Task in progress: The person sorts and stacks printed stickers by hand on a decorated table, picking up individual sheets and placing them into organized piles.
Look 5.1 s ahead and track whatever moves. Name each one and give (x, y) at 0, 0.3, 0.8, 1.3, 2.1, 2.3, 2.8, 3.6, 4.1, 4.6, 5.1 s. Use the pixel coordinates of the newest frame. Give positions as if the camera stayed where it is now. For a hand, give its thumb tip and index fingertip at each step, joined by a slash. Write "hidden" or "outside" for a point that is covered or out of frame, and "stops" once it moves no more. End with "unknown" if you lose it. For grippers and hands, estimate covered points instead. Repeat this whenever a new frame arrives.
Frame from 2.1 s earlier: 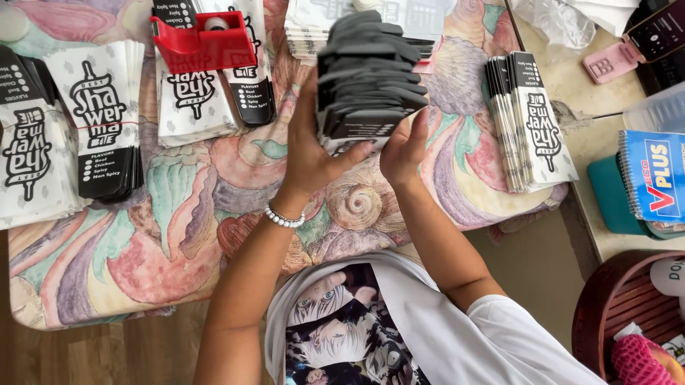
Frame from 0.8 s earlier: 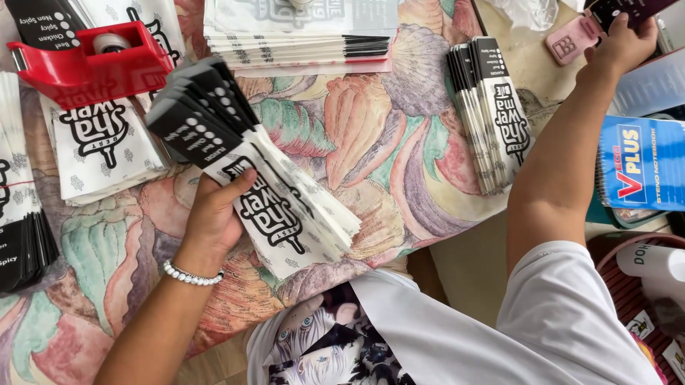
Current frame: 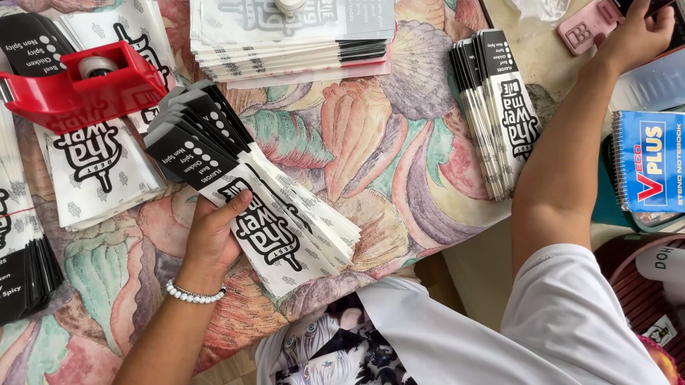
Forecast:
stack of black-and-white shawarma wrappers: (252, 192) (260, 191) (281, 188) (290, 191) (287, 197) (281, 198) (281, 200) (238, 192) (256, 189) (272, 190) (271, 191)
phone with pink stand: (608, 15) (598, 22) (576, 37) stops
single shawarma wrapper: hidden hidden hidden hidden (320, 164) (325, 156) (323, 194) (323, 194) (323, 194) hidden hidden
single shawarma wrapper: hidden hidden hidden hidden hidden hidden (312, 188) (321, 160) (309, 206) stops
left hand: (249, 194)/(236, 165) (258, 194)/(245, 163) (279, 179)/(264, 160) (288, 184)/(275, 168) (288, 195)/(276, 180) (281, 195)/(270, 180) (281, 192)/(265, 175) (237, 197)/(220, 170) (249, 194)/(234, 170) (272, 190)/(261, 176) (274, 191)/(262, 178)

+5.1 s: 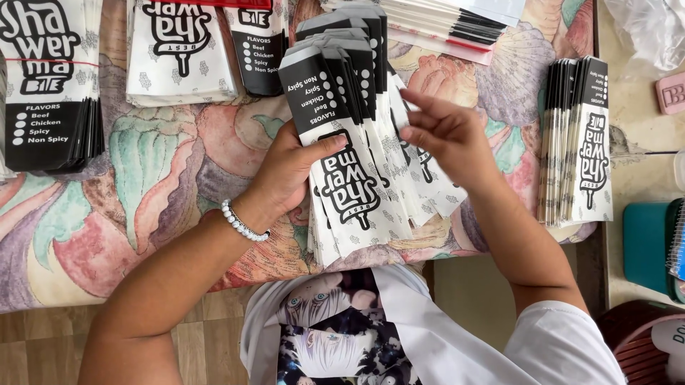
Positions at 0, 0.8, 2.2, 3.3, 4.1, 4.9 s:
single shawarma wrapper: hidden (403, 106) (426, 146) hidden hidden hidden
right hand: (402, 130)/(404, 95) (397, 146)/(403, 108) (408, 111)/(426, 76) (409, 123)/(419, 78) (421, 117)/(431, 82) (410, 133)/(418, 107)

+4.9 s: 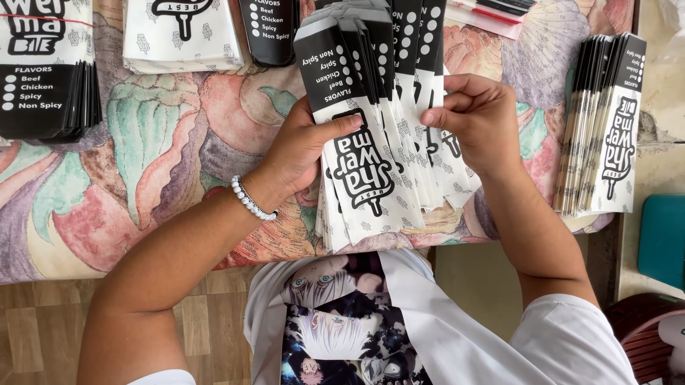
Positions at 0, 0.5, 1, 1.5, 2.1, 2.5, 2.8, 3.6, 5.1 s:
right hand: (427, 111)/(438, 83) (435, 82)/(462, 37) (440, 92)/(461, 41) (420, 116)/(431, 70) (427, 112)/(436, 63) (447, 92)/(463, 48) (428, 100)/(443, 49) (414, 116)/(429, 67) (421, 114)/(438, 62)

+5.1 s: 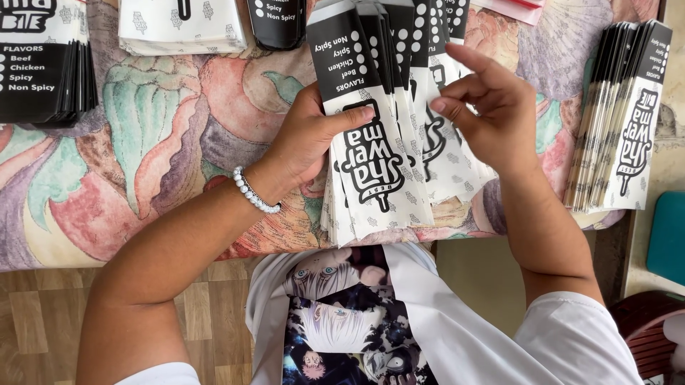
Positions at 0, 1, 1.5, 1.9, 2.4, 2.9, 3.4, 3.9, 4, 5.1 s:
single shawarma wrapper: hidden hidden hidden hidden hidden hidden hidden (436, 99) (435, 101) (447, 113)
right hand: (432, 102)/(453, 47) (455, 80)/(480, 24) (426, 107)/(438, 52) (423, 113)/(434, 68) (448, 99)/(452, 62) (427, 109)/(447, 49) (438, 91)/(459, 40) (447, 86)/(472, 37) (449, 77)/(483, 26) (422, 110)/(445, 53)

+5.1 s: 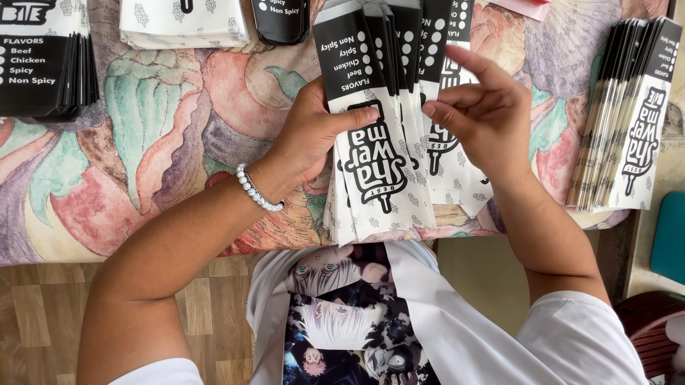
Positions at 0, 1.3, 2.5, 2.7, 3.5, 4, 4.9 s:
stack of black-and-white shawarma wrappers: (375, 113) (379, 116) (373, 116) (378, 120) (381, 128) (375, 123) (449, 72)
left hand: (380, 115)/(368, 90) (384, 118)/(373, 91) (377, 116)/(364, 91) (381, 120)/(368, 93) (388, 125)/(370, 95) (378, 118)/(368, 90) (462, 88)/(457, 55)
right hand: (427, 107)/(451, 49) (431, 114)/(442, 63) (449, 63)/(495, 11) (436, 87)/(454, 25) (428, 92)/(442, 61) (439, 59)/(454, 3) (594, 0)/outside

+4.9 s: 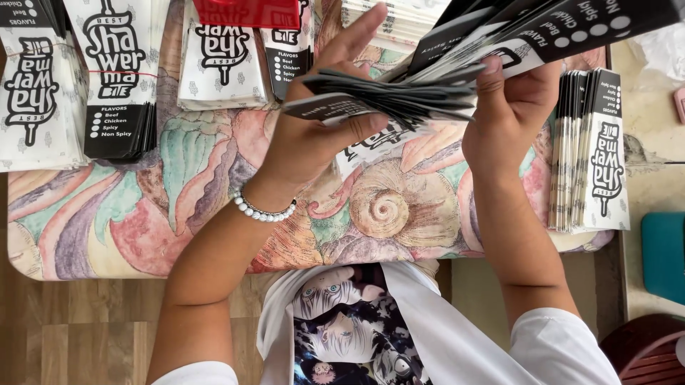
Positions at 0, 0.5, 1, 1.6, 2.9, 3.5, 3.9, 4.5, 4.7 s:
stack of black-and-white shawarma wrappers: (380, 107) (429, 79) (389, 102) (348, 126) (354, 138) stops
left hand: (391, 116)/(382, 97) (416, 106)/(390, 52) (386, 113)/(379, 85) (349, 133)/(345, 116) (352, 148)/(343, 126) stops
right hand: (487, 61)/(509, 42) (499, 84)/(444, 54) (437, 98)/(421, 82) (410, 104)/(427, 67) (407, 127)/(412, 99) (411, 111)/(425, 74) (407, 127)/(416, 98) (404, 130)/(413, 95) (416, 114)/(433, 77)

